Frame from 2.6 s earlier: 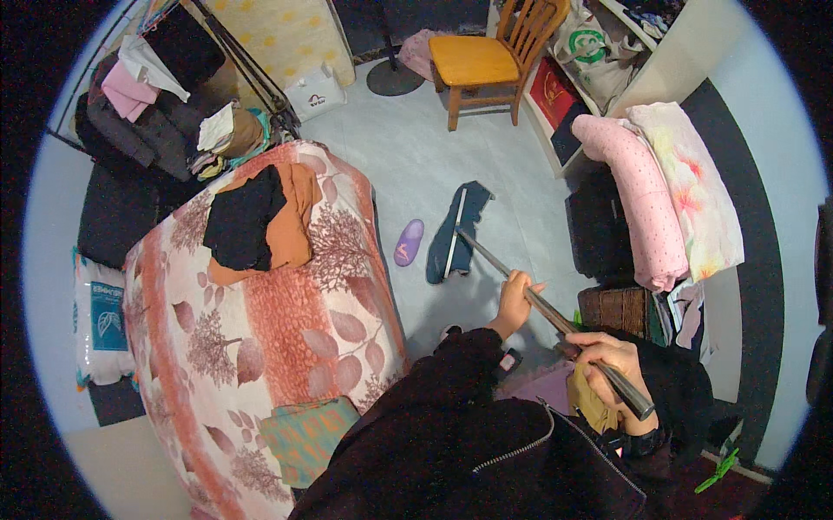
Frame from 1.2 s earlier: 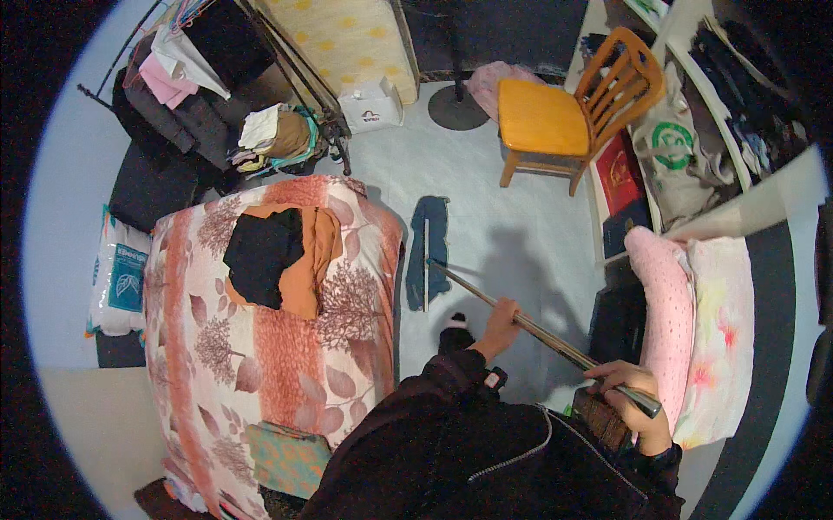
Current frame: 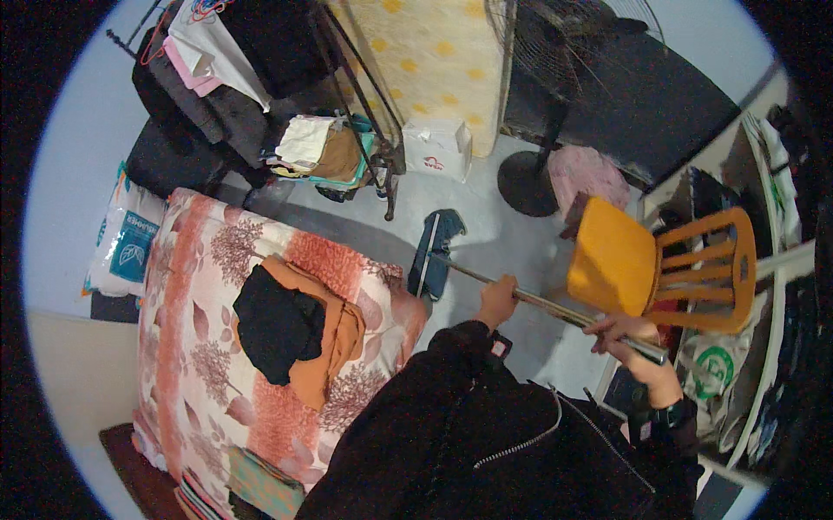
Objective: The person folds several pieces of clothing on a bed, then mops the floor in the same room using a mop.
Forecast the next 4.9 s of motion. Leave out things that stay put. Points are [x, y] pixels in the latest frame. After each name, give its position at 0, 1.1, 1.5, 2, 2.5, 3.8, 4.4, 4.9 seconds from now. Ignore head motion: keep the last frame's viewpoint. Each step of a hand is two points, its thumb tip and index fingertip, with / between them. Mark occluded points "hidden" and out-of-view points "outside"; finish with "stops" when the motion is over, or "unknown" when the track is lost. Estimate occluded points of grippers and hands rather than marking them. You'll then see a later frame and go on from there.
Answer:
metal-handled squeegee mop: [531, 299] [457, 230] [373, 192] [370, 216] [442, 243] [524, 299] [512, 245] [545, 246]
dark blue mop cloth: [435, 252] [368, 188] [300, 171] [300, 178] [328, 189] [420, 218] [417, 172] [486, 159]
left hand: [515, 298]/[512, 289] [460, 246]/[460, 240] [367, 201]/[365, 193] [371, 233]/[369, 225] [453, 263]/[448, 260] [552, 335]/[547, 324] [506, 264]/[507, 256] [542, 278]/[546, 273]
right hand: [608, 350]/[604, 353] [548, 242]/[536, 229] [406, 196]/[402, 189] [412, 204]/[398, 194] [537, 243]/[517, 230] [645, 370]/[631, 344] [611, 290]/[601, 271] [633, 320]/[630, 289]

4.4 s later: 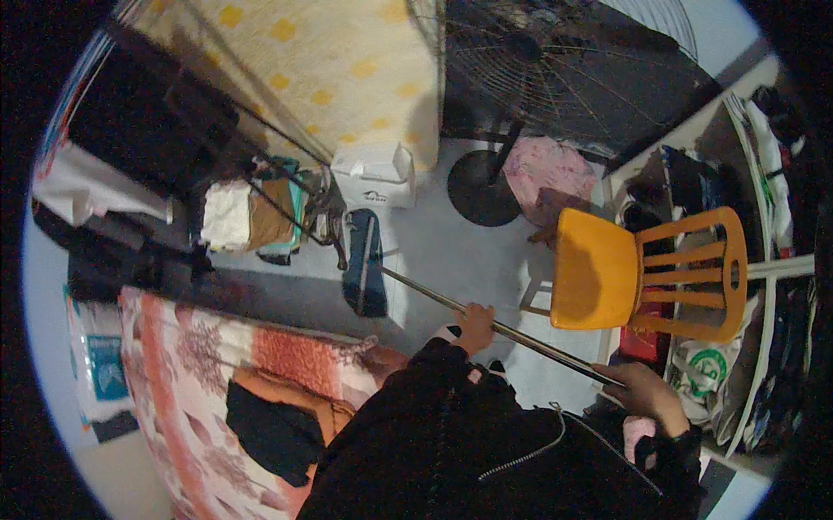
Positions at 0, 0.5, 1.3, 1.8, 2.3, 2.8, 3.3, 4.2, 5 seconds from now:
metal-handled squeegee mop: [495, 328] [533, 331] [499, 453] [497, 486] [510, 435] outside outside outside [539, 514]
dark blue mop cloth: [364, 263] [444, 229] [473, 316] [512, 377] [534, 325] [524, 424] [569, 461] [594, 435] [596, 459]
left hand: [487, 328]/[486, 317] [530, 341]/[533, 334] [482, 435]/[488, 423] [484, 481]/[487, 478] [496, 403]/[504, 395] [469, 510]/[474, 505] [506, 507]/[510, 507] [500, 519]/[508, 513] [526, 495]/[538, 490]
right hand: [612, 395]/[601, 371] [633, 445]/[633, 416] outside outside outside/[515, 508] outside outside outside outside

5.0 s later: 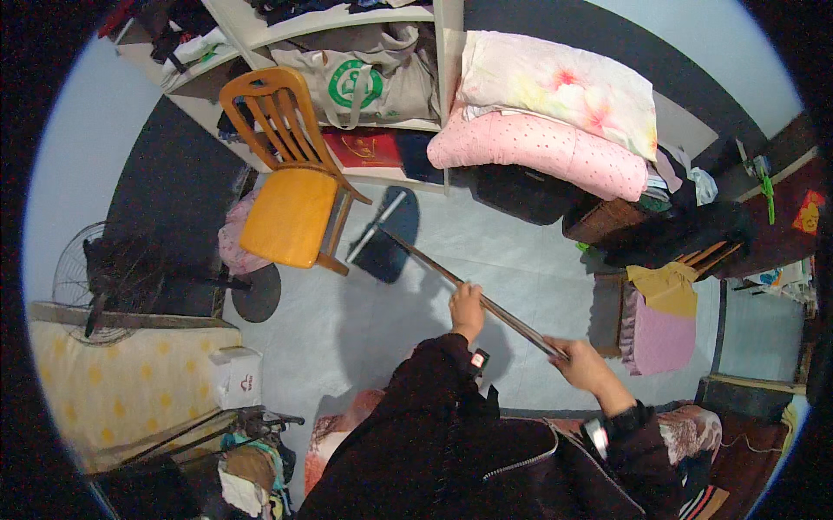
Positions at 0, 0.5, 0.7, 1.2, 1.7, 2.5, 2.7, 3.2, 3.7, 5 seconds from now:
metal-handled squeegee mop: [484, 302] [511, 339] [542, 361] [572, 408] [520, 370] [436, 352] [384, 340] [333, 352] [490, 281] [504, 156]
dark blue mop cloth: [387, 235] [407, 225] [451, 232] [515, 283] [423, 274] [339, 332] [333, 336] [299, 364] [365, 322] [418, 254]
left hand: [481, 307]/[479, 291] [519, 353]/[520, 340] [549, 389]/[554, 375] [574, 446]/[574, 433] [541, 384]/[528, 376] [474, 352]/[467, 350] [417, 335]/[411, 336] [351, 350]/[347, 350] [516, 281]/[504, 281] [487, 177]/[475, 177]
right hand: [550, 357]/[542, 332] [572, 420]/[570, 400] [595, 465]/[597, 446] outside/[625, 506] [622, 442]/[610, 412] [569, 374]/[535, 349] [463, 337]/[427, 324] [365, 331]/[345, 325] [621, 247]/[581, 234] [635, 116]/[637, 109]

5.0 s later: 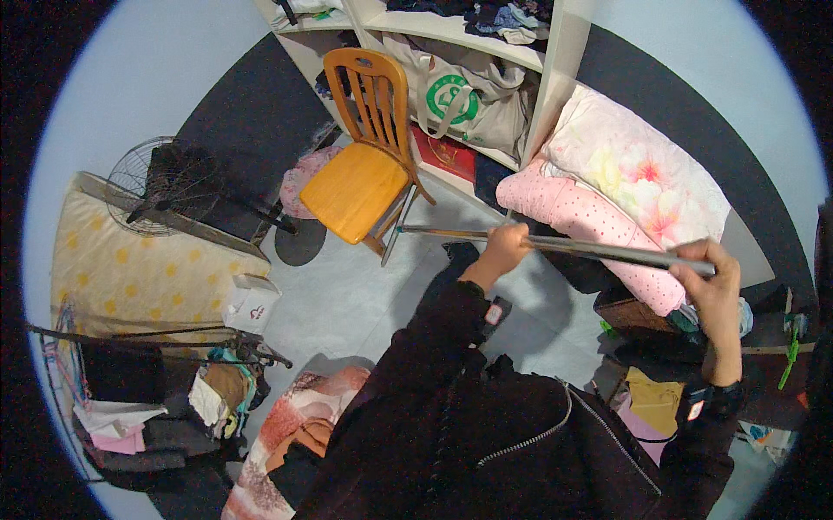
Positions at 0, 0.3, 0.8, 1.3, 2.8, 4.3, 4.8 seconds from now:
metal-handled squeegee mop: [547, 243] [563, 255] [576, 242] [518, 204] [452, 366] [438, 285] [483, 377]
dark blue mop cloth: [453, 264] [453, 264] [453, 264] [453, 264] [451, 279] [430, 236] [487, 260]
left hand: [531, 246]/[521, 242] [553, 269]/[542, 260] [425, 219]/[419, 201] [377, 78]/[380, 56] [454, 350]/[464, 342] [445, 277]/[446, 268] [491, 359]/[495, 350]
right hand: [672, 271]/[679, 264] [697, 240]/[689, 264] [627, 238]/[634, 250] [578, 211]/[584, 231] [431, 426]/[438, 438] [435, 300]/[429, 319] [482, 474]/[463, 476]

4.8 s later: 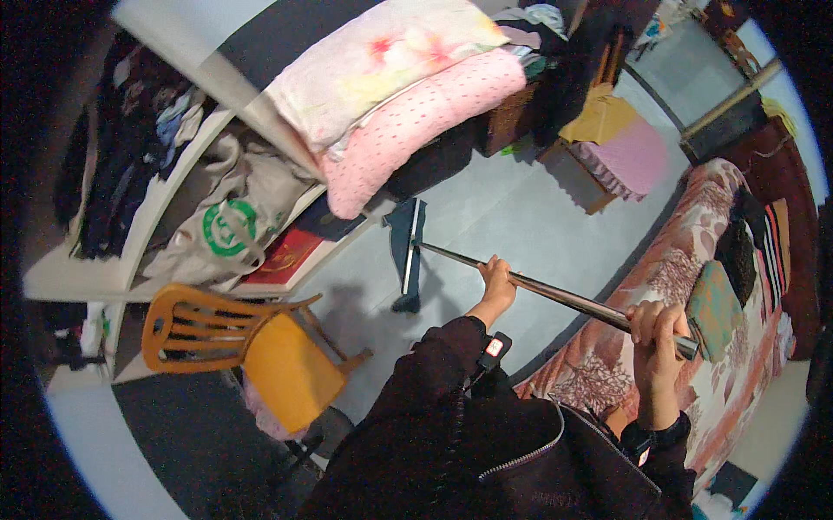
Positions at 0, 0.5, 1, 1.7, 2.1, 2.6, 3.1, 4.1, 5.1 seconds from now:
metal-handled squeegee mop: [540, 289] [605, 279] [537, 288] [656, 330] [661, 321] [660, 270] [708, 315] [734, 165] [737, 169]
dark blue mop cloth: [406, 251] [477, 212] [399, 255] [530, 221] [552, 223] [555, 200] [594, 252] [657, 175] [657, 175]
chair with pink cushion and draped clothes: [605, 133] [605, 133] [605, 133] [605, 133] [605, 133] [605, 133] [605, 133] [602, 125] [605, 155]
left hand: [515, 275]/[506, 268] [572, 273]/[572, 264] [488, 288]/[483, 283] [616, 316]/[617, 310] [628, 309]/[623, 301] [618, 269]/[618, 261] [656, 327]/[659, 320] [597, 71]/[576, 44] [609, 100]/[600, 100]
right hand: [667, 311]/[660, 333] [708, 333]/[700, 345] [639, 286]/[637, 300] [735, 391]/[725, 404] [721, 388]/[716, 398] [721, 315]/[723, 331] [789, 335]/[775, 359] [736, 195]/[739, 203] [743, 193]/[745, 202]

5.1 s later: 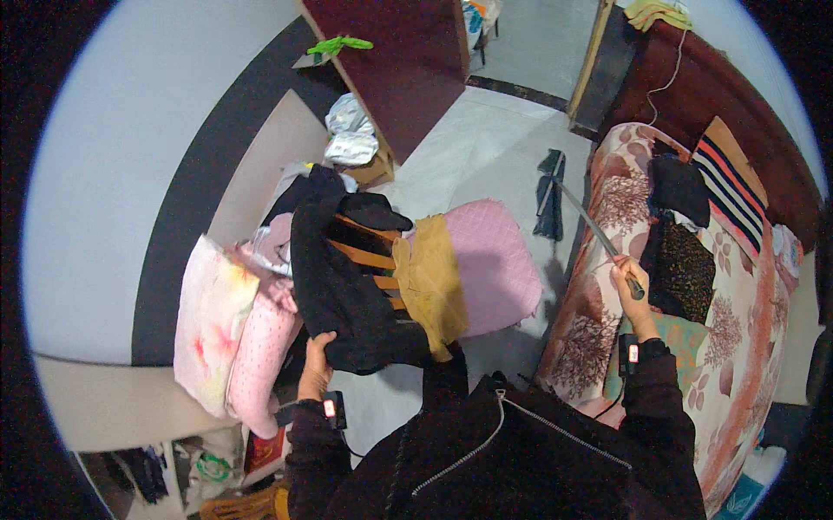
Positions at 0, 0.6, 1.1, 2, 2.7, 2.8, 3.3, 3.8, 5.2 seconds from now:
metal-handled squeegee mop: [595, 230] [555, 299] [516, 405] [662, 310] [645, 252] [646, 247] [605, 190] [519, 209] [518, 93]
dark blue mop cloth: [551, 195] [551, 195] [551, 195] [613, 279] [578, 172] [577, 168] [514, 150] [426, 204] [424, 133]
chair with pink cushion and draped clothes: [436, 283] [410, 330] [375, 372] [368, 357] stops
left hand: [332, 333]/[334, 325] [320, 417]/[315, 394] [248, 398]/[238, 383] [471, 372]/[476, 368] [622, 265]/[627, 252] [623, 261]/[626, 250] [597, 226]/[590, 219] [506, 249]/[499, 244] [515, 141]/[509, 134]
right hand: [614, 268]/[623, 278] [569, 338]/[581, 349] [533, 455]/[546, 463] [701, 300]/[693, 316] [711, 265]/[710, 286] [713, 251]/[712, 273] [675, 131]/[685, 159] [562, 143]/[574, 152] [540, 23]/[555, 34]

